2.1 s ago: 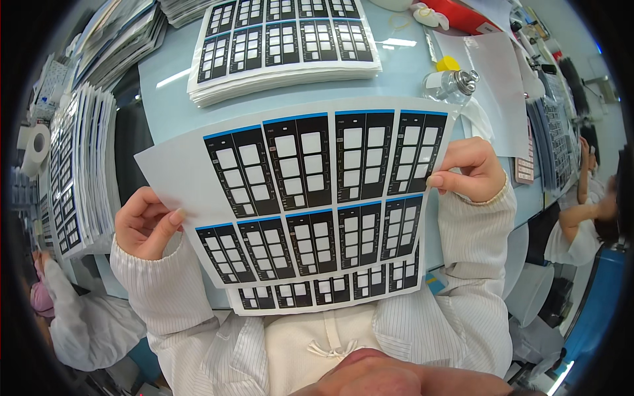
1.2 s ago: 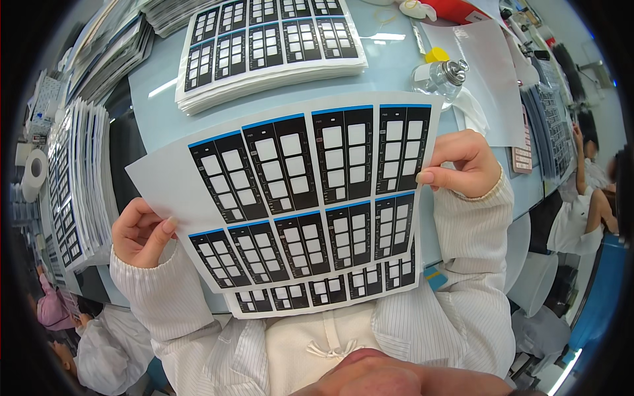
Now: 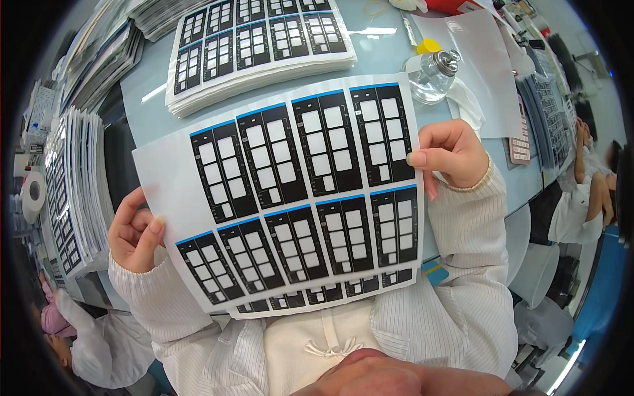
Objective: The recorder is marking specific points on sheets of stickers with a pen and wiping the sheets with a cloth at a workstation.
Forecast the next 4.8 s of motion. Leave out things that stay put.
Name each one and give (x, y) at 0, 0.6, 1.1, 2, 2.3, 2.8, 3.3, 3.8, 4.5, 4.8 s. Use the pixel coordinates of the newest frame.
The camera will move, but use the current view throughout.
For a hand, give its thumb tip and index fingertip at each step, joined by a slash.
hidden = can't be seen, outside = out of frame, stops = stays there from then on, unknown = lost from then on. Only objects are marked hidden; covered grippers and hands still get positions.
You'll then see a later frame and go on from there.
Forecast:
sticker sheet with a blank corner: (284, 201) (286, 218) (286, 217) (287, 219) (286, 218) (289, 220) (285, 218) (292, 222) stops
black keypad sticker with blue stripe: (222, 173) (233, 190) (231, 189) (232, 187) (233, 186) (234, 188) (236, 188) (242, 193) (242, 177) (240, 185)
left hand: (158, 220)/(150, 190) (162, 230)/(152, 185) (163, 232)/(146, 182) (164, 230)/(146, 178) (165, 230)/(147, 178) (170, 231)/(153, 178) (177, 229)/(157, 171) (201, 226)/(191, 218) (251, 227)/(240, 210) (247, 226)/(228, 217)
right hand: (412, 158)/(417, 166) (406, 178)/(416, 192) (409, 180)/(418, 192) (415, 176)/(423, 187) (418, 177)/(422, 186) (421, 177)/(427, 187) (412, 179)/(419, 189) (396, 179)/(412, 190) stops

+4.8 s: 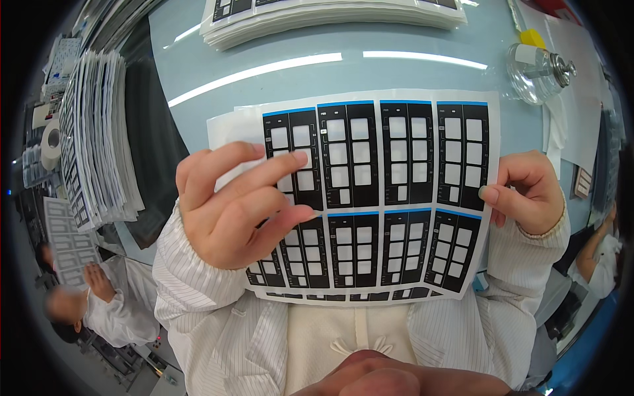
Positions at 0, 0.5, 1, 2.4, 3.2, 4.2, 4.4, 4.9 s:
sticker sheet with a blank corner: (353, 207) (354, 206) (356, 206) (359, 142) (369, 141) (356, 189) (352, 199) (353, 191)
black keypad sticker with blue stripe: (291, 147) (296, 142) (289, 163) (119, 261) hidden hidden hidden hidden
left hand: (295, 204)/(273, 196) (294, 197)/(287, 183) (292, 212)/(269, 137) (121, 270)/(117, 270) (140, 261)/(140, 261) (211, 183)/(221, 202) (211, 187)/(224, 203) (218, 192)/(232, 208)
right hand: (487, 192)/(491, 204) (487, 188)/(495, 203) (486, 186)/(496, 202) (488, 134)/(496, 148) (491, 137)/(493, 150) (500, 169)/(503, 195) (496, 174)/(496, 199) (505, 169)/(503, 189)

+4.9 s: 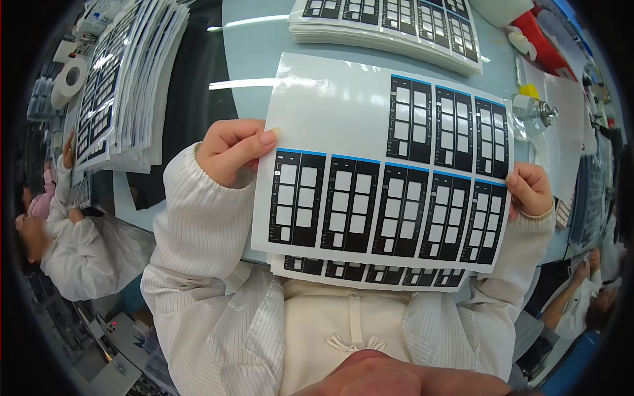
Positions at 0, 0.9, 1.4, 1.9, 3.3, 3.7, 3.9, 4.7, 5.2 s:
left hand: (270, 135)/(272, 159) (267, 130)/(271, 155) (269, 126)/(273, 151) (273, 122)/(269, 151) (250, 127)/(249, 146) (241, 125)/(230, 144) (243, 123)/(228, 141) (232, 118)/(236, 130) (242, 117)/(241, 133)
right hand: (512, 173)/(508, 192) (516, 173)/(508, 190) (516, 168)/(506, 184) (517, 163)/(506, 178) (504, 178)/(504, 199) (499, 177)/(498, 198) (497, 176)/(493, 196) (495, 180)/(495, 200) (500, 172)/(497, 197)

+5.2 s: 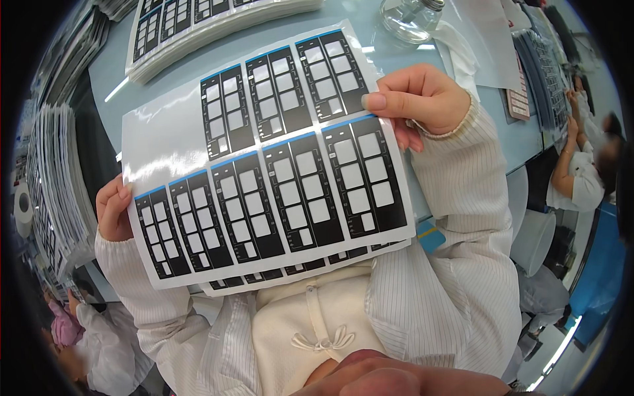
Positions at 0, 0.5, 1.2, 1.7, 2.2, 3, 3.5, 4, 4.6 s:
sticker sheet with a blank corner: (238, 154) (244, 155) (243, 160) (246, 159) (242, 161) (233, 133) (220, 134) (94, 175) (107, 150)
left hand: (124, 189)/(134, 199) (124, 185)/(133, 200) (125, 192)/(138, 200) (130, 194)/(136, 208) (131, 195)/(139, 206) (111, 187)/(123, 199) (106, 176)/(117, 174) (92, 248)/(83, 243) (128, 227)/(125, 215)
right hand: (366, 99)/(386, 128) (372, 99)/(389, 126) (371, 107)/(388, 131) (377, 107)/(393, 129) (376, 112)/(390, 132) (390, 85)/(388, 97) (373, 85)/(364, 98) (365, 88)/(355, 93) (358, 88)/(348, 92)

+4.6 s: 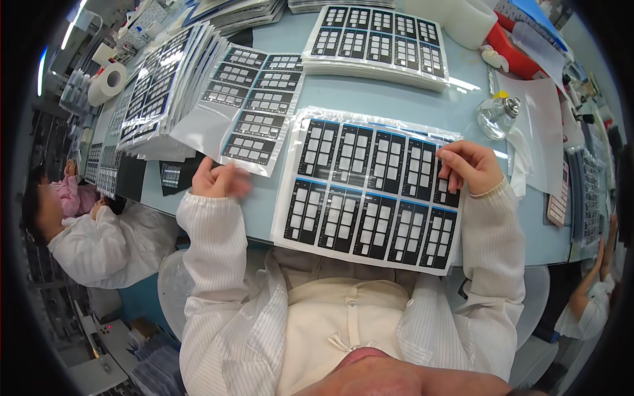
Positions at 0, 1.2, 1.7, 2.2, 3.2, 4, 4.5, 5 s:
full sheet of ten stickers: (376, 192) (376, 192) (376, 192) (376, 192) (376, 192) (376, 192) (363, 205) (365, 174)
clear protective plastic film: (376, 192) (376, 192) (376, 192) (376, 192) (376, 192) (385, 189) (389, 190) (371, 178)
left hand: (229, 161)/(227, 153) (428, 168)/(440, 136) (428, 169)/(438, 136) (431, 171)/(437, 132) (437, 166)/(445, 152) (442, 154)/(447, 152) (393, 190)/(397, 188) (371, 210)/(377, 209)
right hand: (447, 152)/(439, 154) (451, 161)/(460, 140) (455, 154)/(461, 138) (462, 152)/(464, 136) (467, 138)/(473, 129) (449, 136)/(453, 143) stops

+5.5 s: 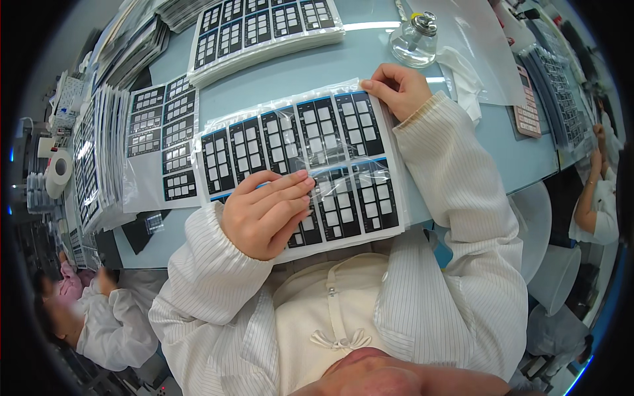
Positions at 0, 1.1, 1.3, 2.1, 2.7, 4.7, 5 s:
full sheet of ten stickers: (289, 166) (278, 188) (284, 178) (293, 190) (289, 190) (295, 178) (295, 178)
clear protective plastic film: (299, 166) (286, 184) (277, 181) (277, 193) (260, 194) (420, 211) (435, 200)
left hand: (299, 208)/(303, 204) (205, 145)/(197, 127) (207, 143)/(200, 128) (205, 133)/(217, 143) (200, 133)/(197, 141) (226, 210)/(218, 164) (224, 210)/(218, 166)
right hand: (362, 85)/(371, 91) (234, 161)/(215, 146) (221, 131)/(206, 125) (222, 149)/(205, 148) (288, 192)/(275, 180) (486, 184)/(488, 188) (509, 168)/(508, 172)

